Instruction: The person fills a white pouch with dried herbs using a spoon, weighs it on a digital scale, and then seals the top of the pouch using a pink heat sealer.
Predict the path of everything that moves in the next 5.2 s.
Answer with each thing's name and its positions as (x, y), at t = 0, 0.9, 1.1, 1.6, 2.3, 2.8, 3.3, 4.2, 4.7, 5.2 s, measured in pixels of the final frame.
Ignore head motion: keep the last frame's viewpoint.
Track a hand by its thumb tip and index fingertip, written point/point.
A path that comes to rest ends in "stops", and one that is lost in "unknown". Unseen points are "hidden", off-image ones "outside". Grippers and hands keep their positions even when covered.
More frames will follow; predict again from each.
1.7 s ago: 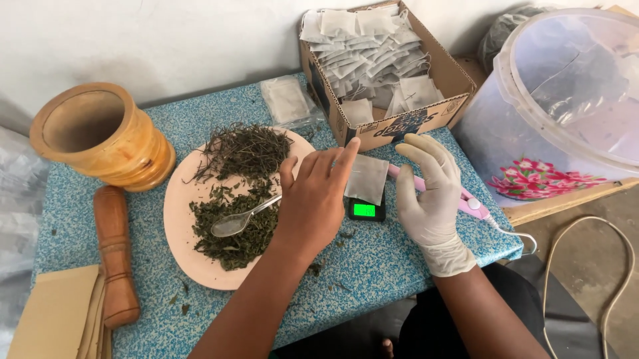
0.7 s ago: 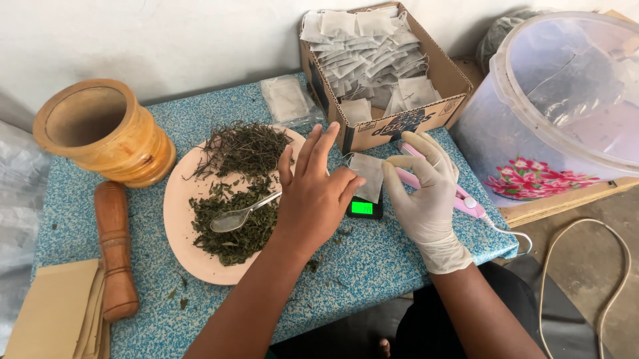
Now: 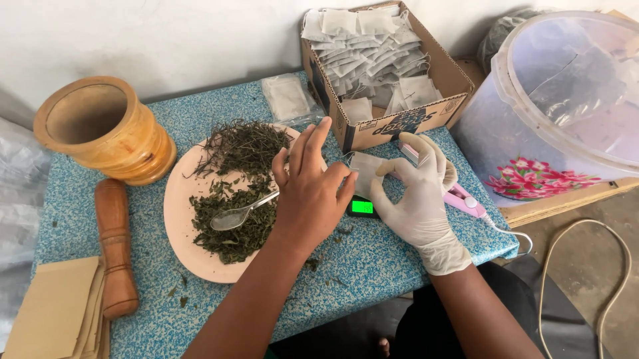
white tea pouch with string: (365, 175) (355, 159) (335, 160) (235, 164) (213, 181) (214, 185) (215, 184) (228, 189) (210, 186) (213, 185)
clear plastic spoon: (246, 210) (246, 210) (246, 210) (246, 210) (257, 202) (265, 156) (265, 168) (252, 167) (240, 169) (259, 154)
left hand: (352, 175)/(342, 178) (351, 167)/(343, 149) (323, 156)/(329, 158) (217, 162)/(235, 163) (206, 178)/(200, 161) (209, 183)/(206, 175) (208, 180)/(209, 172) (234, 206)/(223, 157) (224, 199)/(205, 150) (225, 199)/(207, 159)
right hand: (373, 184)/(379, 175) (361, 178)/(363, 175) (345, 181)/(346, 167) (295, 158)/(268, 126) (280, 207)/(272, 184) (290, 160)/(292, 144) (281, 170)/(280, 155) (260, 149)/(265, 145) (254, 154)/(260, 150) (288, 123)/(287, 127)

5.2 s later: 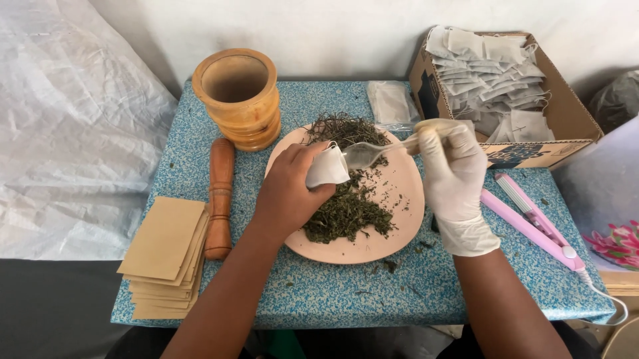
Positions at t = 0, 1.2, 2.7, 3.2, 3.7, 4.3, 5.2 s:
white tea pouch with string: (329, 167) (318, 164) (333, 171) (334, 171) (327, 167) (302, 159) (365, 170)
clear plastic spoon: (385, 149) (380, 166) (375, 159) (386, 154) (400, 149) (349, 185) (348, 193)
left hand: (330, 182)/(326, 142) (336, 179)/(318, 138) (336, 186)/(332, 147) (335, 186)/(332, 146) (331, 180)/(325, 141) (332, 171)/(299, 148) (341, 168)/(344, 162)
right hand: (422, 127)/(416, 130) (401, 135)/(404, 142) (398, 143)/(402, 147) (416, 133)/(415, 141) (445, 124)/(442, 132) (352, 188)/(356, 176) (360, 167)/(386, 137)

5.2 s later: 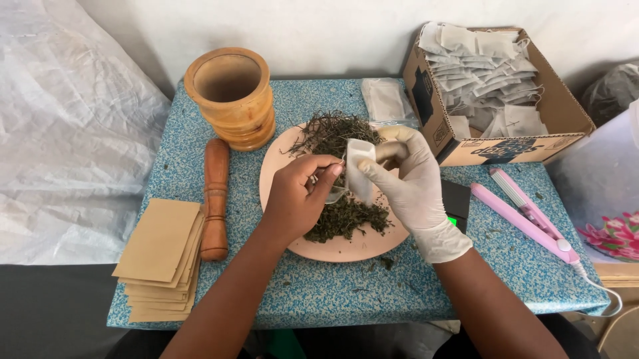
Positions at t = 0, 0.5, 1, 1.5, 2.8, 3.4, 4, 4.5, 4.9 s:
white tea pouch with string: (359, 168) (344, 161) (350, 134) (438, 140) (468, 186) stops
left hand: (336, 167)/(338, 160) (328, 161)/(329, 157) (337, 155)/(344, 147) (427, 150)/(433, 143) (458, 189)/(450, 188) (456, 191)/(450, 187) (457, 196)/(453, 190) (458, 196)/(456, 185) (460, 196)/(460, 181)
right hand: (354, 165)/(381, 134) (351, 162)/(355, 138) (364, 156)/(361, 148) (453, 160)/(450, 151) (497, 187)/(497, 180) (493, 190)/(492, 181) (485, 197)/(484, 183) (476, 195)/(478, 171) (475, 196)/(475, 175)

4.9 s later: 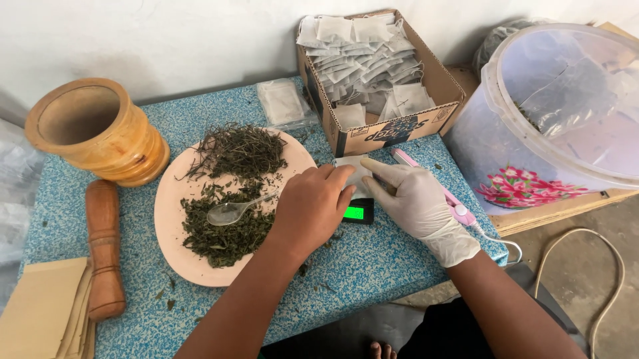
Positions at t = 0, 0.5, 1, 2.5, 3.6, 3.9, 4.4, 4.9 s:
white tea pouch with string: (354, 175) (355, 174) (358, 162) (346, 180) (348, 181) (348, 181) (350, 181) (330, 184)
pink heat sealer: (447, 196) (447, 196) (447, 196) (373, 174) (376, 174) (377, 174) (381, 172) (381, 177)
left hand: (351, 187)/(350, 172) (348, 187)/(349, 170) (346, 166)/(335, 150) (340, 168)/(348, 163) (340, 170)/(345, 167) (340, 169)/(345, 167) (344, 171)/(347, 166) (363, 179)/(352, 157)
right hand: (370, 183)/(366, 162) (363, 185)/(358, 172) (365, 177)/(364, 167) (361, 190)/(373, 153) (360, 190)/(372, 153) (362, 190)/(372, 153) (362, 187)/(369, 154) (360, 190)/(364, 160)

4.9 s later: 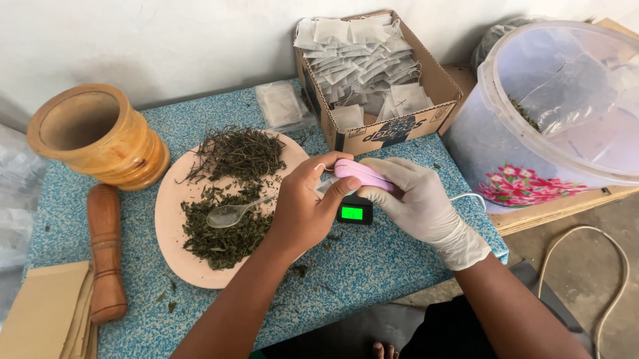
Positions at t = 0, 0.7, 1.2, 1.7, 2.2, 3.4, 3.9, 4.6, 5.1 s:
left hand: (360, 180)/(350, 158) (353, 173)/(342, 153) (354, 177)/(334, 151) stops
right hand: (358, 191)/(362, 161) (365, 185)/(372, 182) stops

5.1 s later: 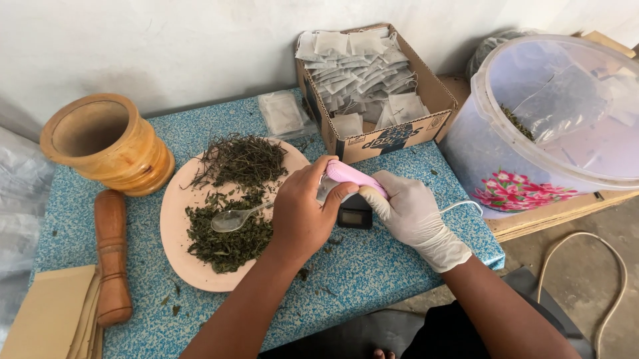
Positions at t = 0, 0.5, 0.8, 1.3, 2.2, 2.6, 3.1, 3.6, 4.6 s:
white tea pouch with string: (326, 187) (327, 187) (327, 188) (326, 187) (326, 188) (326, 187) (326, 188) (327, 187) (349, 172)
pink heat sealer: (367, 181) (368, 180) (368, 181) (367, 180) (368, 181) (368, 181) (368, 180) (368, 179) (379, 166)
right hand: (363, 191)/(371, 191) (362, 190)/(370, 191) (363, 192)/(370, 190) (362, 190)/(370, 190) (363, 190)/(368, 188) (362, 190)/(368, 189) (362, 190)/(369, 189) (362, 189)/(369, 190) (385, 158)/(380, 190)

